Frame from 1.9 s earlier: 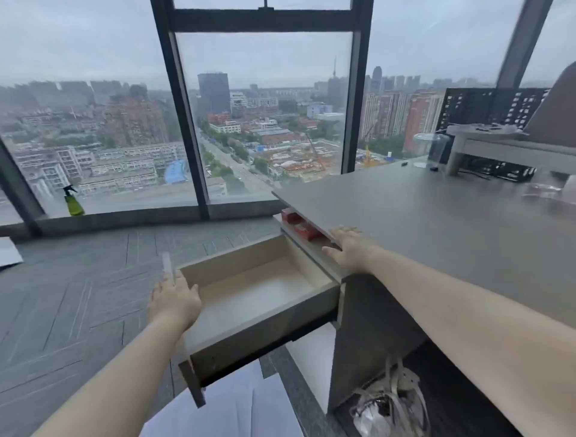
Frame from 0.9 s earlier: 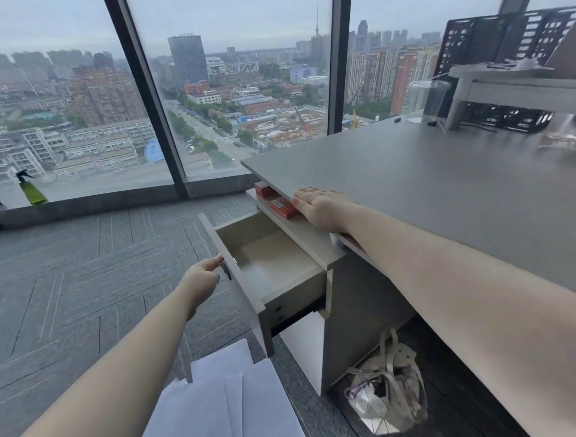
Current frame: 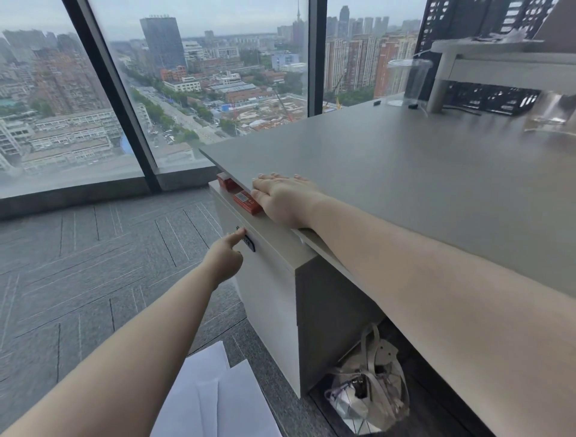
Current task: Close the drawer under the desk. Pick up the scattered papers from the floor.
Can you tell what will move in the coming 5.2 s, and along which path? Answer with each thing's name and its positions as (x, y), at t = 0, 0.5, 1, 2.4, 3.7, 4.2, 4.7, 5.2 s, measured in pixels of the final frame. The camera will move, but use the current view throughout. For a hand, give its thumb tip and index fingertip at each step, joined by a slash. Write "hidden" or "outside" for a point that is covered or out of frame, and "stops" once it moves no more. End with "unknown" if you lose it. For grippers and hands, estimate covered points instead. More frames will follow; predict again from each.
stack of white papers: (214, 396) (214, 396) (214, 396) (214, 396) outside (196, 424) (197, 425) (206, 430)
left hand: (232, 254)/(243, 227) (233, 237)/(234, 237) (229, 238)/(235, 240) (143, 403)/(137, 391) outside outside (162, 435)/(158, 436) (182, 436)/outside
right hand: (254, 188)/(252, 177) (254, 188)/(251, 180) (252, 189)/(251, 183) (197, 352)/(203, 346) (225, 410)/(239, 393) (240, 380)/(243, 381) (211, 393)/(228, 387) (216, 416)/(228, 406)

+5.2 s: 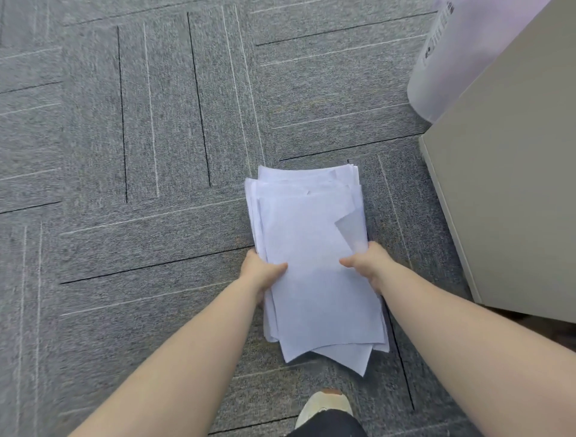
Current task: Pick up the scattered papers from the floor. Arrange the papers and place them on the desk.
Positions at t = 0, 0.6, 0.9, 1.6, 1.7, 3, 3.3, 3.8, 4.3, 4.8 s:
stack of white papers: (315, 266) (305, 43) hidden hidden hidden hidden hidden hidden hidden hidden
left hand: (287, 264)/(267, 254) (247, 105)/(238, 99) unknown
right hand: (338, 261)/(352, 253) (366, 101)/(371, 84) unknown

